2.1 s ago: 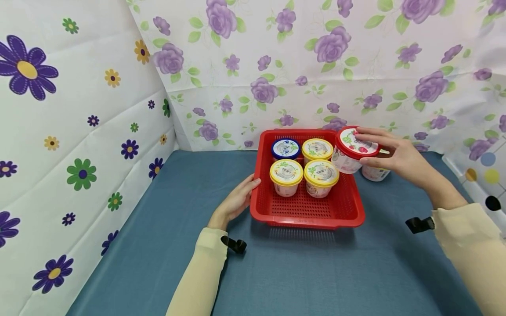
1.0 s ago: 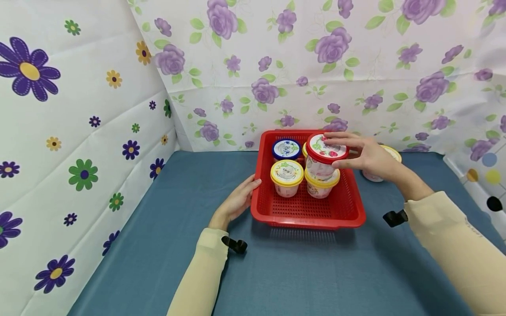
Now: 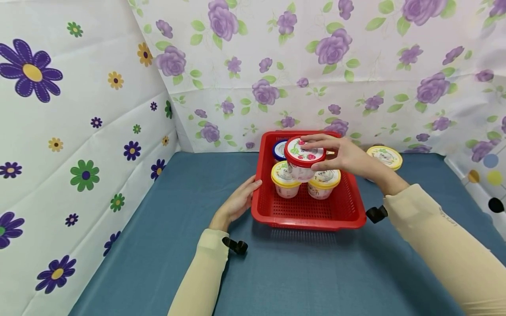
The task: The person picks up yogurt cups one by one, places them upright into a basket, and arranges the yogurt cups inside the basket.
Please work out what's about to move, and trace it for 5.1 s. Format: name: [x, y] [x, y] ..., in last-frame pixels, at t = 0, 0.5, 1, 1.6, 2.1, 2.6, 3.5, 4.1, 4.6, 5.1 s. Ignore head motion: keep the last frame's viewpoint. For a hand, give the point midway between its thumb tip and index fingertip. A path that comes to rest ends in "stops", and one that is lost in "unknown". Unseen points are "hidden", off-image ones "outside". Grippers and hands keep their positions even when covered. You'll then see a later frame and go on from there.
yogurt cup with red lid: [304, 160] [294, 171] [291, 184] [288, 193] [287, 197] [286, 199] [287, 202] [293, 203] [299, 203] [301, 204]
right hand: [303, 157] [294, 168] [289, 180] [285, 190] [283, 195] [281, 199] [282, 204] [296, 209] [302, 209] [304, 206]

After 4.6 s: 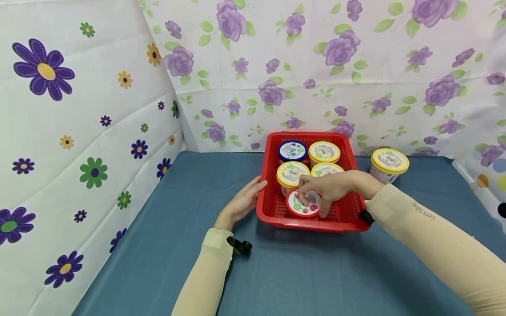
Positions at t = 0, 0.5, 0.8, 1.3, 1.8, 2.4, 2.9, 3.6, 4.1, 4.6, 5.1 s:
yogurt cup with red lid: [304, 205] [307, 205] [307, 204] [304, 204] [302, 204] [298, 203] [296, 203] [292, 203] stops
right hand: [307, 210] [309, 207] [311, 205] [310, 203] [307, 202] [304, 202] [303, 204] [301, 204] [297, 199] stops

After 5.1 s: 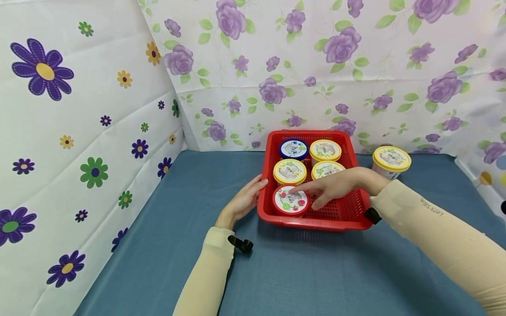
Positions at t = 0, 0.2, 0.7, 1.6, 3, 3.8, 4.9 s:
right hand: [297, 199] [298, 199] [300, 200] [317, 168] [360, 149] [375, 150] [384, 155]

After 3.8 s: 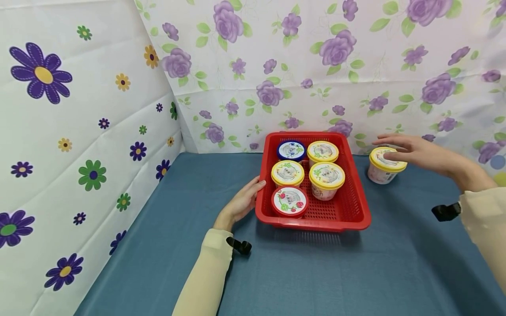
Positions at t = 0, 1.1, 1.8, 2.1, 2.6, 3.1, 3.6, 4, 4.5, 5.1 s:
yogurt cup with yellow lid: [385, 166] [385, 166] [386, 165] [385, 165] [384, 165] [384, 166] [383, 164] [381, 162] [372, 152] [364, 144]
right hand: [372, 150] [380, 156] [380, 159] [379, 161] [377, 162] [377, 162] [378, 160] [376, 158] [371, 149] [367, 141]

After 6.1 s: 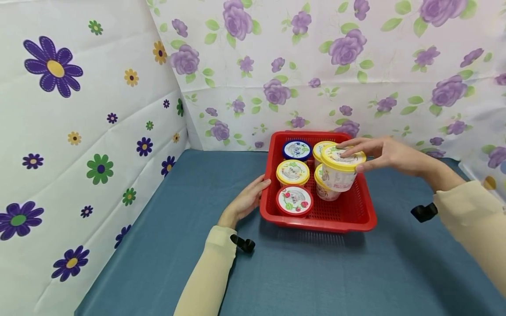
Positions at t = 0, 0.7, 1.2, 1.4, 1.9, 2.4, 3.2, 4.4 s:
yogurt cup with yellow lid: [342, 167] [334, 174] [329, 178] [332, 181] [332, 193] [333, 201] stops
right hand: [344, 161] [337, 168] [331, 171] [333, 174] [333, 187] [334, 196] [334, 201] [339, 199]

